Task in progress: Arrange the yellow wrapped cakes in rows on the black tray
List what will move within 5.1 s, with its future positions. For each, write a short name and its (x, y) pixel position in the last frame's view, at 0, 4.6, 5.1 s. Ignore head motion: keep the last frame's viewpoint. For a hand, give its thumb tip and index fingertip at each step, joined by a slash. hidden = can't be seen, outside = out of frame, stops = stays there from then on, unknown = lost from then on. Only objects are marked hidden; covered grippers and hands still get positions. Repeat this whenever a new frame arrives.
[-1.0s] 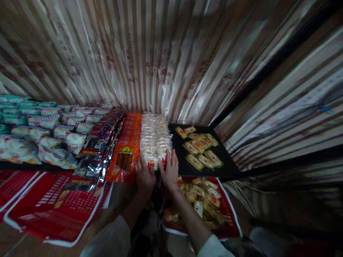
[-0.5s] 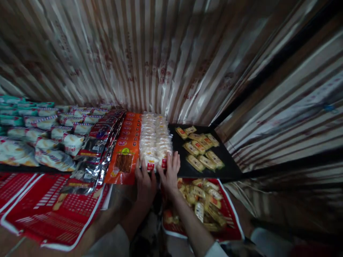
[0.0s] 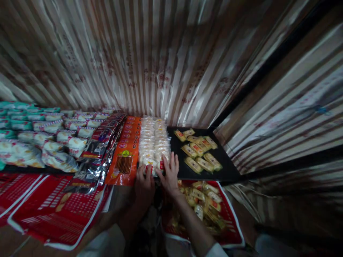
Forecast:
row of clear-wrapped rice crackers: (162, 143) (165, 150) (165, 150)
right hand: (157, 168)/(163, 156) (154, 123)/(154, 123) (155, 121)/(155, 122)

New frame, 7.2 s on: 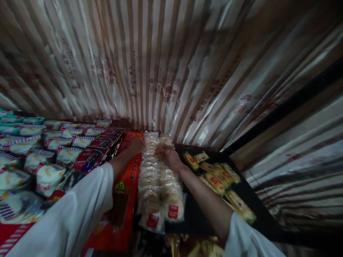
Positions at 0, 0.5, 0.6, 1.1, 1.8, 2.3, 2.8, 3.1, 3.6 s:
right hand: (155, 155)/(156, 155) (158, 152)/(157, 152) (158, 152)/(158, 151) (155, 159)/(155, 161) (155, 164)/(155, 164) (154, 160)/(156, 160) (153, 169)/(156, 168) (156, 165)/(157, 164) (156, 175)/(158, 175)

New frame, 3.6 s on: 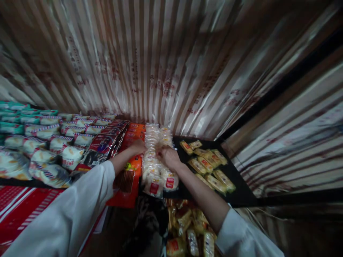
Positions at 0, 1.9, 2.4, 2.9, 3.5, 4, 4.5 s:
row of clear-wrapped rice crackers: (168, 163) (168, 163) (168, 163) (168, 163) (171, 149) stops
right hand: (157, 156)/(158, 157) (157, 161)/(158, 161) (170, 162)/(169, 164) (178, 135)/(174, 134) unknown

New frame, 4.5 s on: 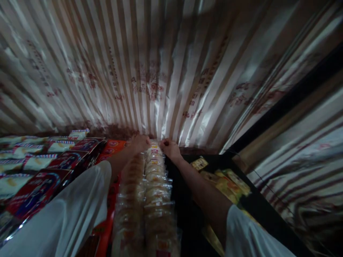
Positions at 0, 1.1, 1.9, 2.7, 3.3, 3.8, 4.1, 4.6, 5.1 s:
row of clear-wrapped rice crackers: (158, 189) (157, 197) (157, 199) (158, 203) (157, 204) (157, 205) (157, 209) (157, 211) (156, 214)
left hand: (149, 144)/(149, 144) (149, 147)/(149, 148) (152, 152)/(150, 154) (150, 152)/(149, 153) (150, 159)/(149, 160) unknown
right hand: (160, 143)/(161, 144) (159, 153)/(164, 158) (161, 158)/(164, 161) (164, 158)/(163, 158) (163, 167)/(166, 170) (163, 164)/(164, 165) (162, 170)/(167, 175) (161, 170)/(161, 172) (161, 183)/(164, 187)

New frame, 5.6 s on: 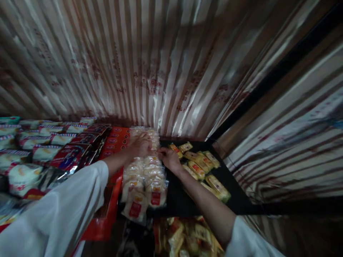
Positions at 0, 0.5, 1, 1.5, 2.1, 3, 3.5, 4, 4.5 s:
rice cracker packet with red label: (136, 206) (136, 206) (136, 206) (136, 206) (136, 206) (136, 206) (136, 205) (137, 204) (132, 190)
left hand: (154, 154)/(151, 151) (152, 153)/(150, 151) (155, 159)/(151, 151) (154, 159)/(151, 151) (154, 164)/(152, 154) (153, 172)/(151, 165) (151, 189)/(153, 183) (133, 223)/(127, 207) (147, 219)/(148, 207)
right hand: (158, 153)/(157, 154) (156, 162)/(159, 163) (159, 155)/(160, 158) (161, 166)/(161, 168) (162, 166)/(164, 172) (163, 180)/(168, 184) (164, 179)/(166, 180) (148, 215)/(148, 202) (159, 211)/(163, 199)

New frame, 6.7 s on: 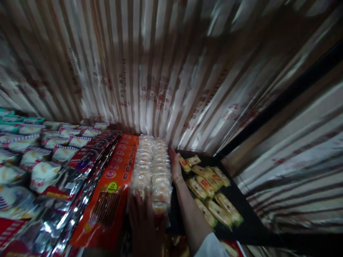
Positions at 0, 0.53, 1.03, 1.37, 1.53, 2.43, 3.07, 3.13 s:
row of clear-wrapped rice crackers: (143, 168) (141, 165) (140, 164) (139, 163) (140, 164) (127, 173) stops
row of clear-wrapped rice crackers: (161, 175) (159, 172) (159, 172) (157, 170) (159, 172) (153, 177) stops
rice cracker packet with red label: (139, 194) (139, 191) (140, 191) (139, 190) (141, 191) (134, 198) (129, 202) (128, 207)
left hand: (160, 211)/(149, 193) (158, 210)/(147, 192) (158, 210)/(146, 190) (159, 209)/(145, 190) (161, 211)/(148, 191) (148, 230)/(142, 207) (118, 242)/(125, 219) (118, 244)/(128, 220)

